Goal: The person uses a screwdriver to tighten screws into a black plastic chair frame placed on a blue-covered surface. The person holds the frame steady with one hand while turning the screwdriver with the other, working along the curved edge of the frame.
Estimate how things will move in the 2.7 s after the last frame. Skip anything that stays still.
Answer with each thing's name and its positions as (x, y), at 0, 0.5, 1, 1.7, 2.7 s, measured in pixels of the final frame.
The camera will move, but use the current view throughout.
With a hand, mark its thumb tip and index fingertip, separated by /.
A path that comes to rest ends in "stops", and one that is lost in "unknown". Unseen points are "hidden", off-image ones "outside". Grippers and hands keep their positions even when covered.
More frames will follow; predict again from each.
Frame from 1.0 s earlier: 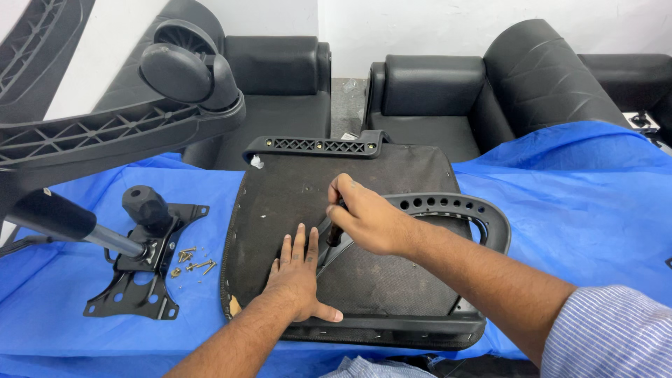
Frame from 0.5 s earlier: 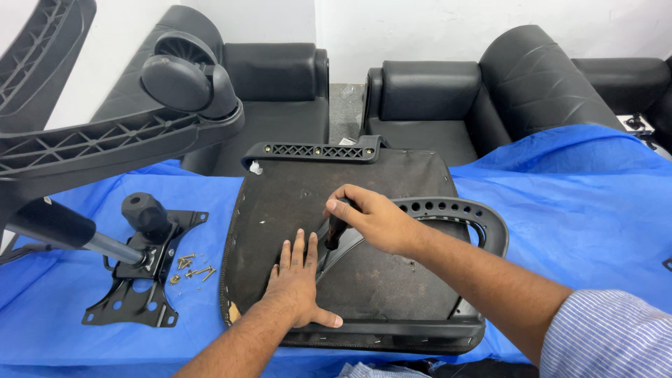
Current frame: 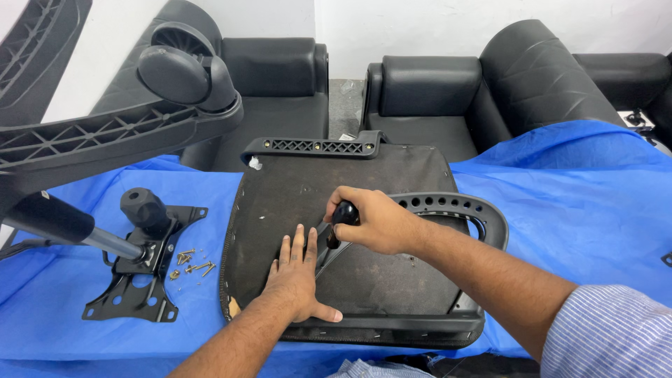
left hand: (339, 323)/(310, 231) (339, 322)/(311, 230) (339, 324)/(310, 230) (308, 288)/(280, 241) (319, 279)/(313, 257)
right hand: (335, 230)/(333, 216) (340, 245)/(336, 232) (333, 247)/(334, 234) (334, 232)/(333, 218) (333, 226)/(329, 196)

